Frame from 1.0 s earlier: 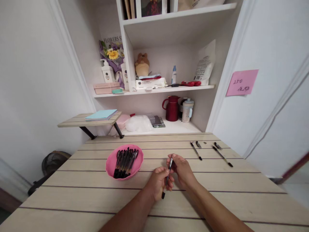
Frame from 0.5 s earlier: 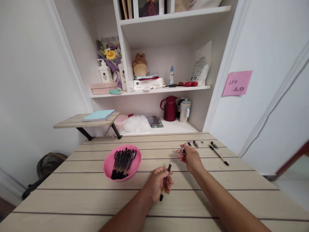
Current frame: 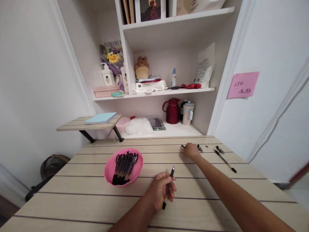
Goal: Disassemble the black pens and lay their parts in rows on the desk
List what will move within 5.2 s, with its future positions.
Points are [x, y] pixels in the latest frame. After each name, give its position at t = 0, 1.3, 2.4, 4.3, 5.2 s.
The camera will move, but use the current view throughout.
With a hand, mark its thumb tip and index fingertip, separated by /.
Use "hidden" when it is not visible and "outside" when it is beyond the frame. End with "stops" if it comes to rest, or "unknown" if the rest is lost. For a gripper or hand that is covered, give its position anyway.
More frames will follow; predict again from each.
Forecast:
small metal pen tip: [174, 168] [168, 163] [169, 163] [180, 151] [179, 150]
left hand: [171, 178]/[174, 179] [167, 172]/[170, 173] [167, 173]/[171, 175] [168, 174]/[171, 177] [169, 174]/[172, 177]
right hand: [184, 150]/[184, 151] [178, 158]/[180, 164] [185, 148]/[184, 147] [179, 151]/[179, 154] [180, 149]/[180, 148]

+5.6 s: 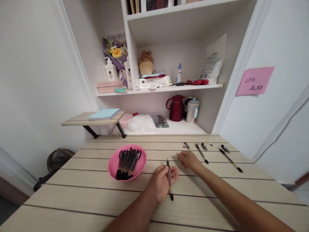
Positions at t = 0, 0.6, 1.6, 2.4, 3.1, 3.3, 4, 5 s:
black pen with clear barrel: [170, 180] [174, 171] [187, 154] [188, 154] [189, 158] stops
left hand: [168, 167]/[169, 168] [168, 167]/[171, 164] [169, 168]/[172, 167] [170, 169]/[173, 167] [153, 154]/[158, 163] [135, 150]/[139, 152] [126, 165]/[124, 164] [168, 175]/[168, 177]
right hand: [178, 154]/[180, 161] [176, 176]/[179, 180] [190, 159]/[191, 161] [190, 161]/[193, 163] [170, 184]/[172, 185] [171, 184]/[172, 184] [170, 186]/[172, 187] [173, 158]/[170, 158]

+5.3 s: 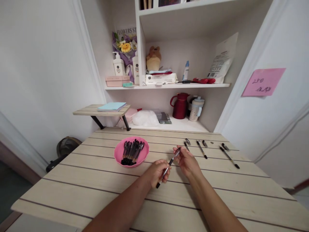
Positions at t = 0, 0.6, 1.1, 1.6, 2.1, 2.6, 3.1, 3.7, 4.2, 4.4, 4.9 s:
clear and black pen cap: [177, 153] [186, 132] [176, 138] [176, 140] stops
small metal pen tip: hidden [171, 156] [171, 154] [171, 154] [168, 153] [167, 156] [165, 155] [164, 157] [176, 144] [182, 141] hidden
left hand: [170, 166]/[169, 168] [168, 166]/[168, 167] [168, 165]/[168, 166] [168, 165]/[169, 167] [168, 161]/[168, 165] [168, 161]/[168, 164] [167, 159]/[168, 163] [167, 161]/[168, 163] [167, 163]/[167, 164] stops
right hand: [181, 148]/[179, 148] [187, 133]/[188, 132] [176, 138]/[178, 137] unknown

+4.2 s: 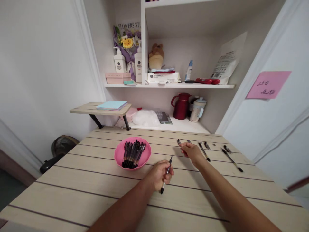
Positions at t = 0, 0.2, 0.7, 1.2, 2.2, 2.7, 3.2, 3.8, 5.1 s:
black pen with clear barrel: [167, 175] [167, 175] [167, 174] [167, 174] [168, 174] [167, 174] [169, 172] [188, 154] [186, 150]
small metal pen tip: [181, 146] [186, 143] hidden hidden [185, 142] [183, 146] [183, 146] hidden hidden
left hand: [171, 166]/[171, 168] [171, 166]/[171, 168] [172, 166]/[171, 168] [172, 166]/[172, 168] [172, 166]/[172, 168] [172, 166]/[172, 168] [168, 160]/[169, 163] [171, 163]/[175, 163] [173, 165]/[175, 164]
right hand: [180, 145]/[180, 148] [184, 145]/[185, 147] [183, 144]/[183, 145] [182, 144]/[183, 144] [188, 144]/[186, 144] [193, 154]/[194, 153] [175, 166]/[180, 174] [191, 163]/[193, 168] [188, 156]/[190, 157]

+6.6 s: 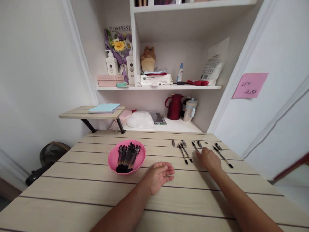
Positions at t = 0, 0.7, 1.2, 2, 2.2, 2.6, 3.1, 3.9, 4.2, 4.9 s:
black pen with clear barrel: [186, 153] [186, 153] [186, 153] [186, 153] [186, 153] [186, 153] [186, 153] [186, 153] [186, 153] [185, 146]
right hand: [198, 153]/[203, 153] [200, 154]/[203, 157] [202, 155]/[205, 158] [200, 155]/[206, 157] [199, 151]/[202, 154] [186, 145]/[189, 147] [187, 145]/[190, 146] [187, 145]/[190, 146] [189, 146]/[191, 147] [187, 151]/[188, 153]

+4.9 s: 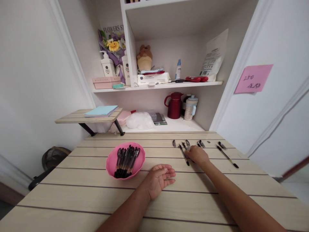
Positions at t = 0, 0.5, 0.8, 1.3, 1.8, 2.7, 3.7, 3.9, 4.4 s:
black pen with clear barrel: [185, 147] [187, 148] [187, 148] hidden hidden [189, 154] stops
black pen with cap: hidden hidden hidden hidden hidden hidden [132, 162] [152, 166] [161, 178]
left hand: [167, 169]/[170, 167] [167, 169]/[170, 168] [167, 169]/[170, 168] [167, 170]/[170, 168] [167, 170]/[169, 168] [160, 160]/[160, 167] [136, 162]/[133, 165] [152, 163]/[153, 164] [165, 172]/[168, 173]
right hand: [188, 152]/[190, 154] [189, 152]/[191, 154] [188, 151]/[192, 154] [178, 146]/[181, 147] [174, 145]/[177, 145] [172, 177]/[172, 177] [167, 180]/[169, 183] [170, 161]/[162, 167] [166, 160]/[163, 159]

